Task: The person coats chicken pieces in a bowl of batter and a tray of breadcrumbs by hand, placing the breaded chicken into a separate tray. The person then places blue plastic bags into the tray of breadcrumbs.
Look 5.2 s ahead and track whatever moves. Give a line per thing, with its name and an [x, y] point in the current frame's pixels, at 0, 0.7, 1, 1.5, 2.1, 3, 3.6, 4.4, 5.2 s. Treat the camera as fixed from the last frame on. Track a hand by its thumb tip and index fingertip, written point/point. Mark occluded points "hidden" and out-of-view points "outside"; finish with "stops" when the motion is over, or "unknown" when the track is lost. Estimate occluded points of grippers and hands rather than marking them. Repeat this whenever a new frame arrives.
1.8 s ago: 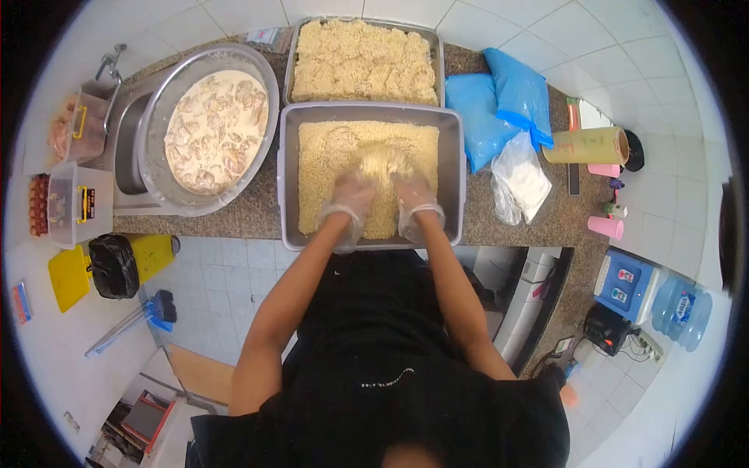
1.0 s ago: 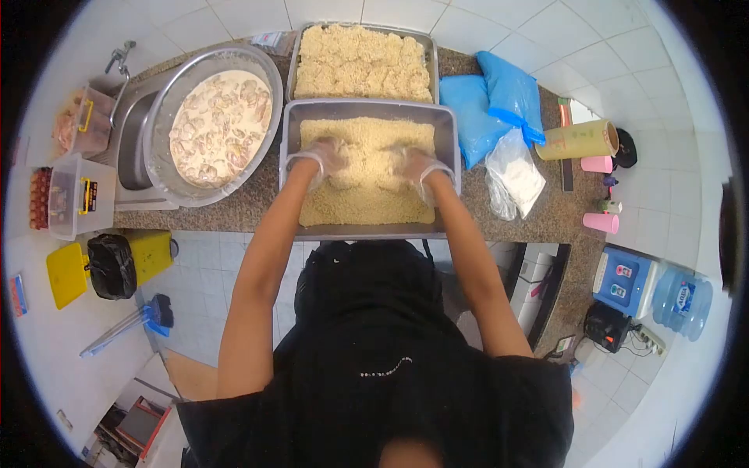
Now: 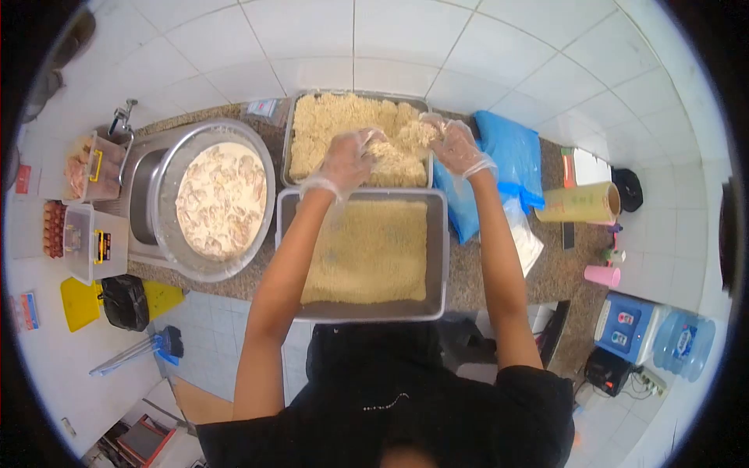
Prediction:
chicken piece: [384, 153] [385, 108] hidden hidden hidden hidden hidden hidden hidden
chicken piece: [418, 135] [403, 107] hidden hidden hidden hidden hidden hidden hidden
chicken piece: hidden hidden hidden hidden [215, 222] [185, 225] [351, 247] [349, 242] [335, 231]
chicken piece: hidden hidden hidden hidden [252, 180] [221, 180] [374, 237] [372, 241] [386, 237]
left hand: [378, 158]/[377, 141] [386, 122]/[378, 105] [394, 125]/[393, 102] [240, 193]/[241, 189] [219, 223]/[212, 221] [187, 240]/[183, 234] [341, 217]/[332, 205] [358, 250]/[354, 227] [330, 253]/[327, 233]
right hand: [435, 140]/[429, 116] [404, 109]/[409, 94] [386, 125]/[388, 108] [269, 177]/[263, 170] [250, 180]/[256, 178] [228, 185]/[233, 170] [393, 219]/[397, 203] [363, 242]/[367, 221] [395, 250]/[392, 225]

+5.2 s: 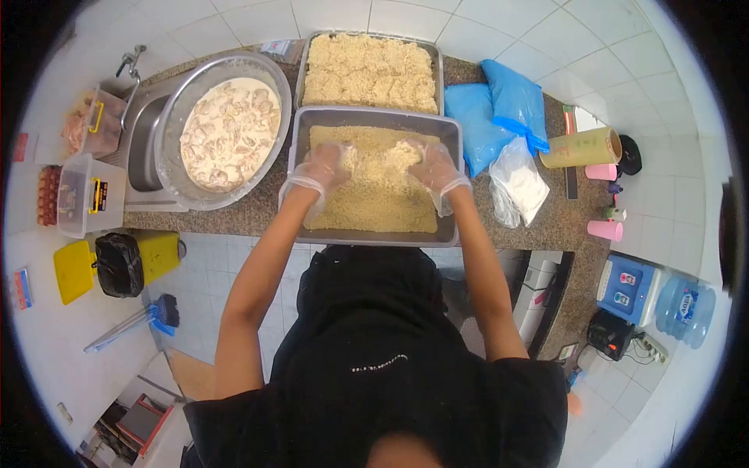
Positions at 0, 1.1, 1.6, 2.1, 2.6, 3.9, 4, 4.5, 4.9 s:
chicken piece: [348, 158] hidden [351, 167] [350, 172] [349, 178] [350, 179] [350, 179] [349, 181] [351, 90]
left hand: [344, 173]/[341, 155] [364, 169]/[362, 152] [350, 227]/[344, 226] [318, 196]/[317, 187] [317, 203]/[317, 192] [326, 205]/[321, 195] [322, 198]/[318, 192] [319, 191]/[317, 187] [325, 173]/[325, 172]
right hand: [412, 169]/[408, 146] [373, 163]/[379, 148] [396, 227]/[391, 220] [331, 188]/[331, 171] [351, 184]/[347, 160] [324, 168]/[332, 153] [346, 169]/[340, 149] [359, 191]/[348, 162] [356, 102]/[349, 80]

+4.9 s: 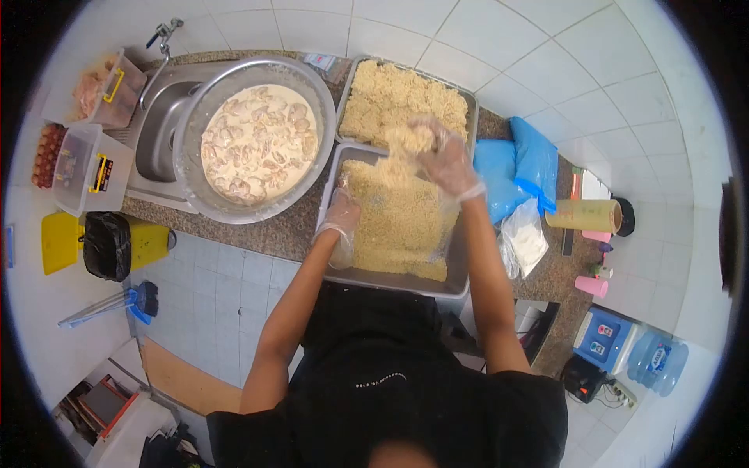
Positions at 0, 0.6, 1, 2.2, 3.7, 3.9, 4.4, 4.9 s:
chicken piece: [408, 139] [359, 105] [362, 115] [362, 115] hidden hidden hidden hidden
chicken piece: hidden hidden hidden [408, 204] [374, 107] [378, 111] [378, 111] hidden
left hand: [354, 206]/[352, 204] [351, 206]/[344, 195] [360, 187]/[358, 165] [376, 207]/[371, 197] [355, 215]/[352, 211] [356, 210]/[353, 203] [364, 210]/[358, 192] [427, 220]/[421, 203]
right hand: [414, 155]/[410, 129] [357, 107]/[364, 99] [390, 138]/[388, 139] [407, 218]/[403, 199] [377, 112]/[371, 105] [379, 103]/[383, 100] [426, 211]/[425, 195] [419, 234]/[418, 223]

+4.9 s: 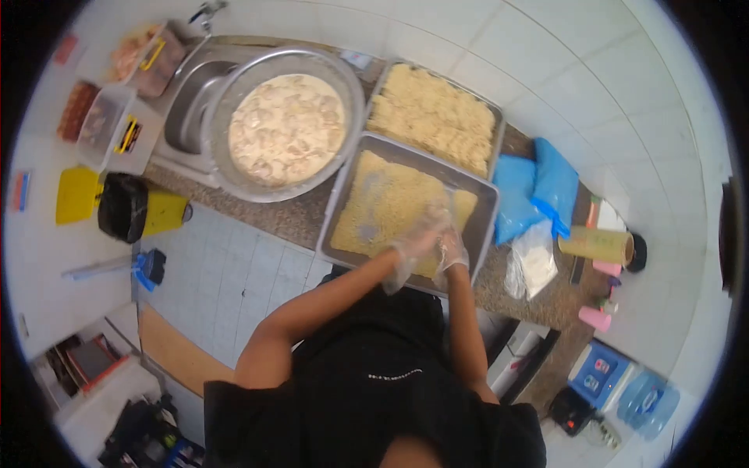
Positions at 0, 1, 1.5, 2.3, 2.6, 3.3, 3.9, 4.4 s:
chicken piece: hidden [275, 173] [231, 143] [232, 136] [238, 141] [314, 167] [401, 211] [401, 211]
chicken piece: hidden hidden hidden hidden [287, 149] [349, 161] [427, 215] [427, 215]
left hand: [439, 225]/[437, 208] [253, 163]/[251, 162] [223, 145]/[215, 142] [228, 143]/[218, 142] [232, 148]/[220, 146] [295, 178]/[299, 168] [416, 192]/[413, 170] [388, 246]/[384, 248]
right hand: [431, 238]/[431, 227] [277, 169]/[279, 164] [270, 163]/[272, 159] [277, 169]/[279, 168] [283, 151]/[285, 148] [371, 167]/[371, 150] [435, 194]/[435, 182] [418, 255]/[420, 243]

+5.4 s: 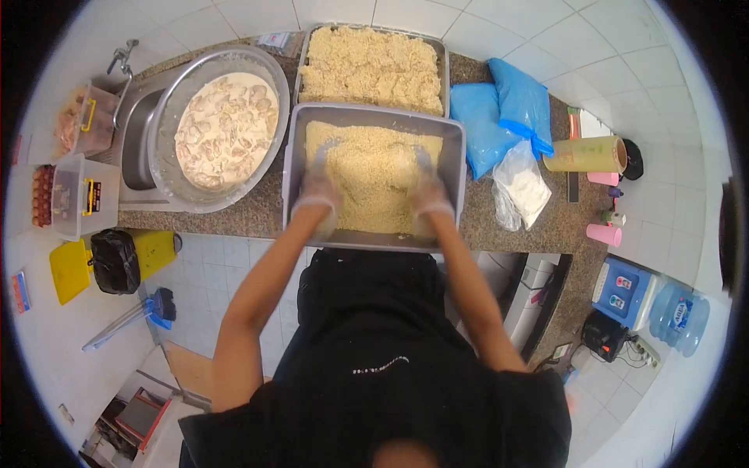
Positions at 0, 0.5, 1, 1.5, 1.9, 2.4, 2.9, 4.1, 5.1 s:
chicken piece: hidden hidden hidden [362, 158] [351, 154] [350, 164] [348, 175] [342, 163] [356, 176]
left hand: [335, 190]/[329, 176] [369, 169]/[363, 153] [365, 166]/[359, 145] [360, 174]/[354, 149] [380, 219]/[369, 211] [366, 173]/[362, 153] [344, 181]/[347, 163] [324, 186]/[317, 178] [328, 180]/[322, 174]
right hand: [410, 186]/[415, 180] [393, 165]/[400, 146] [387, 164]/[386, 146] [408, 179]/[409, 163] [385, 204]/[390, 200] [376, 159]/[385, 148] [405, 181]/[402, 160] [333, 169]/[333, 148] [371, 182]/[366, 160]

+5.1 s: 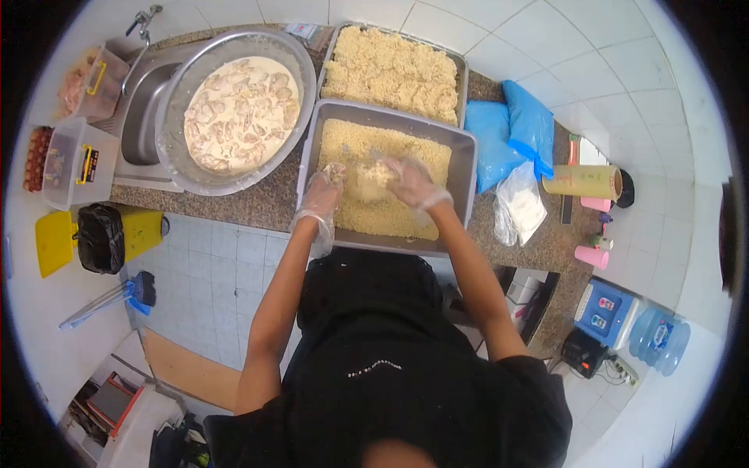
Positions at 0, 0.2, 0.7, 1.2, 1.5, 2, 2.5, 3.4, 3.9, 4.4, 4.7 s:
chicken piece: [372, 177] [385, 163] [388, 72] [383, 88] stops
chicken piece: [411, 163] [411, 163] [411, 163] [411, 163] [411, 163] [402, 162] [393, 161] [394, 162] [383, 160] [405, 185] [423, 168]
left hand: [343, 177]/[336, 171] [343, 176]/[337, 168] [340, 171]/[336, 165] [351, 155]/[343, 136] [351, 184]/[350, 157] [377, 169]/[370, 160] [361, 165]/[360, 160] [377, 198]/[371, 186] [357, 175]/[353, 163] [358, 184]/[360, 176] [361, 175]/[363, 167]
right hand: [387, 184]/[384, 162] [407, 170]/[399, 144] [398, 72]/[392, 58] [388, 84]/[394, 76] [380, 201]/[384, 198] [407, 169]/[410, 157] [388, 166]/[384, 147] [398, 173]/[403, 167] [375, 156]/[379, 143] [420, 191]/[410, 173] [443, 177]/[439, 154]

